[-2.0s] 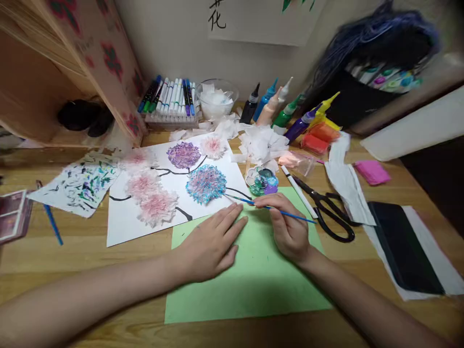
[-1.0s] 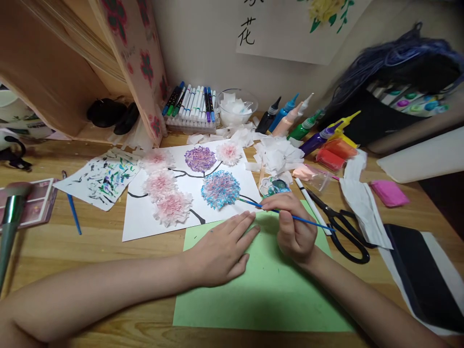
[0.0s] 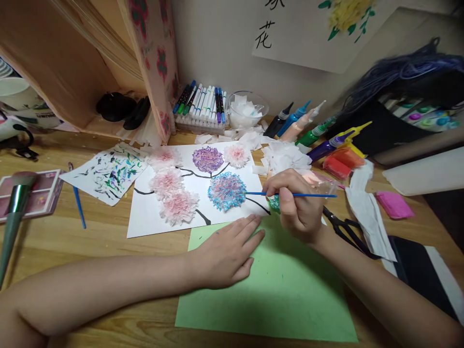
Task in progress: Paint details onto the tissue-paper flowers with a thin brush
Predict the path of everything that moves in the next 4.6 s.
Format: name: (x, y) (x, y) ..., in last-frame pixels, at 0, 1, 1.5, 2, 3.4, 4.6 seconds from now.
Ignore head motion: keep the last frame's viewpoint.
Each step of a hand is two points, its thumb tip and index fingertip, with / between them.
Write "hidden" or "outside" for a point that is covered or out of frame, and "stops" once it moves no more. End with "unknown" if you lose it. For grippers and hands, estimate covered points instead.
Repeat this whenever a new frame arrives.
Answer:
thin blue paintbrush: (290, 194) (294, 189) (283, 188) (274, 179) (231, 152) (343, 156)
right hand: (281, 189)/(270, 199) (284, 184)/(270, 194) (273, 183)/(262, 194) (266, 174)/(256, 186) (224, 145)/(222, 164) (340, 145)/(322, 169)

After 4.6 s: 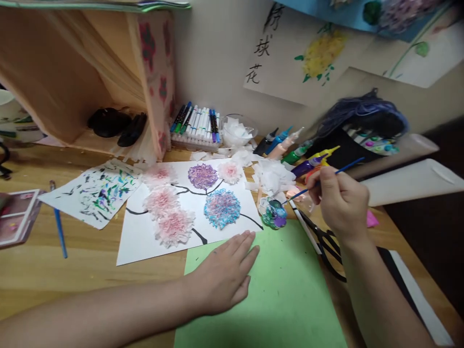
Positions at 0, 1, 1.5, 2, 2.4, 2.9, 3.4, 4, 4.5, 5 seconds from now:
thin blue paintbrush: (324, 180) (314, 191) (334, 208) (342, 217) (345, 235) (355, 247) (353, 248) (353, 252) (348, 246) (346, 230)
small paint-smeared palette: (273, 215) (273, 215) (273, 215) (300, 219) (295, 223) (297, 225) (299, 223) (300, 220) (303, 217) (309, 217)
left hand: (249, 280)/(260, 251) (244, 273)/(262, 250) (267, 258)/(277, 236) (292, 200)/(286, 202) (284, 199)/(277, 200) (284, 200)/(276, 202) (287, 198)/(279, 199) (288, 196)/(280, 197) (288, 193)/(280, 196) (291, 194)/(284, 199)
right hand: (321, 171)/(308, 190) (312, 185)/(302, 201) (331, 203)/(313, 214) (336, 216)/(315, 227) (349, 231)/(324, 238) (357, 244)/(332, 247) (356, 246)/(330, 248) (354, 250)/(328, 252) (349, 243)/(326, 246) (356, 226)/(327, 230)

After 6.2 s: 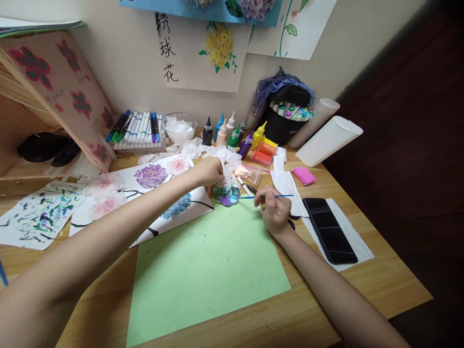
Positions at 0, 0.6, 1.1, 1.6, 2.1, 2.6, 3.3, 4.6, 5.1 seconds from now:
thin blue paintbrush: (265, 197) (264, 211) (274, 187) (270, 189) (265, 199) (272, 193) (206, 166) (153, 161) (147, 158)
small paint-smeared palette: (227, 193) (228, 194) (228, 195) (228, 195) (227, 195) (227, 194) (197, 195) hidden hidden
left hand: (220, 178)/(219, 181) (219, 180)/(224, 180) (219, 179)/(224, 180) (216, 177)/(222, 179) (215, 178)/(221, 180) (216, 178)/(220, 182) (186, 257)/(194, 229) (183, 252)/(192, 230) (182, 251)/(192, 229)
right hand: (267, 192)/(256, 204) (256, 208)/(249, 215) (292, 178)/(274, 188) (281, 179)/(265, 192) (267, 195)/(254, 206) (281, 187)/(262, 197) (213, 155)/(203, 166) (149, 156)/(152, 170) (143, 155)/(146, 170)

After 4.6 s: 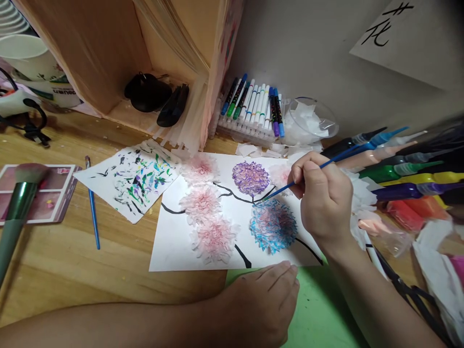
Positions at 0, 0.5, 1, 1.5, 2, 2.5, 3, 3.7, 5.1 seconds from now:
thin blue paintbrush: (312, 172) (332, 175) (311, 176) (333, 178) (314, 178) (316, 185) (325, 186) (308, 191) (336, 194)
right hand: (306, 161)/(296, 184) (321, 163)/(308, 189) (305, 166)/(297, 191) (331, 160)/(317, 191) (304, 169)/(295, 195) (306, 175)/(298, 205) (309, 175)/(300, 202) (300, 180)/(292, 208) (316, 184)/(300, 208)

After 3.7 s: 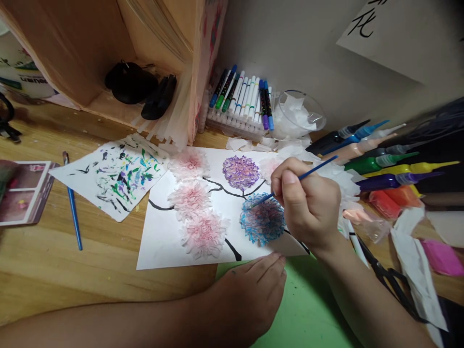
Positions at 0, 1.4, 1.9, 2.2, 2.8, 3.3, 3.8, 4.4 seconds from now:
thin blue paintbrush: (294, 183) (319, 185) (322, 181) (321, 179) (314, 169) (337, 166) (339, 167) outside
left hand: (277, 302)/(290, 274) (277, 301)/(290, 274) (276, 302)/(290, 274) (275, 301)/(290, 273) (275, 301)/(289, 273) (258, 291)/(283, 272) (260, 297)/(290, 276) (269, 291)/(304, 279)
right hand: (285, 172)/(278, 200) (300, 176)/(286, 200) (306, 171)/(293, 198) (302, 171)/(293, 202) (310, 156)/(297, 182) (344, 142)/(328, 168) (354, 142)/(343, 169) outside/(460, 278)

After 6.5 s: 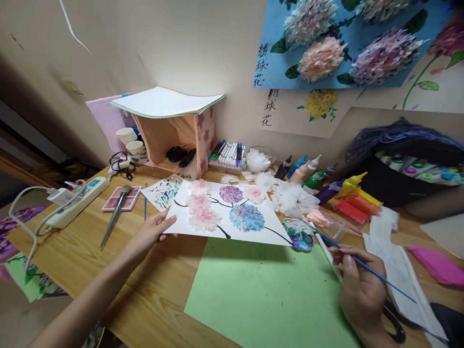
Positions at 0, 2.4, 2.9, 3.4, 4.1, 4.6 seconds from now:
thin blue paintbrush: (359, 263) (264, 190) (341, 200) (315, 212) (333, 214) (346, 225)
white sheet with tissue-paper flowers: (225, 212) hidden hidden (223, 225) (232, 222) (220, 231)
right hand: (344, 255)/(342, 251) (269, 198)/(258, 197) (323, 209)/(338, 218) (300, 217)/(299, 219) (299, 215)/(294, 218) (300, 224)/(293, 228)

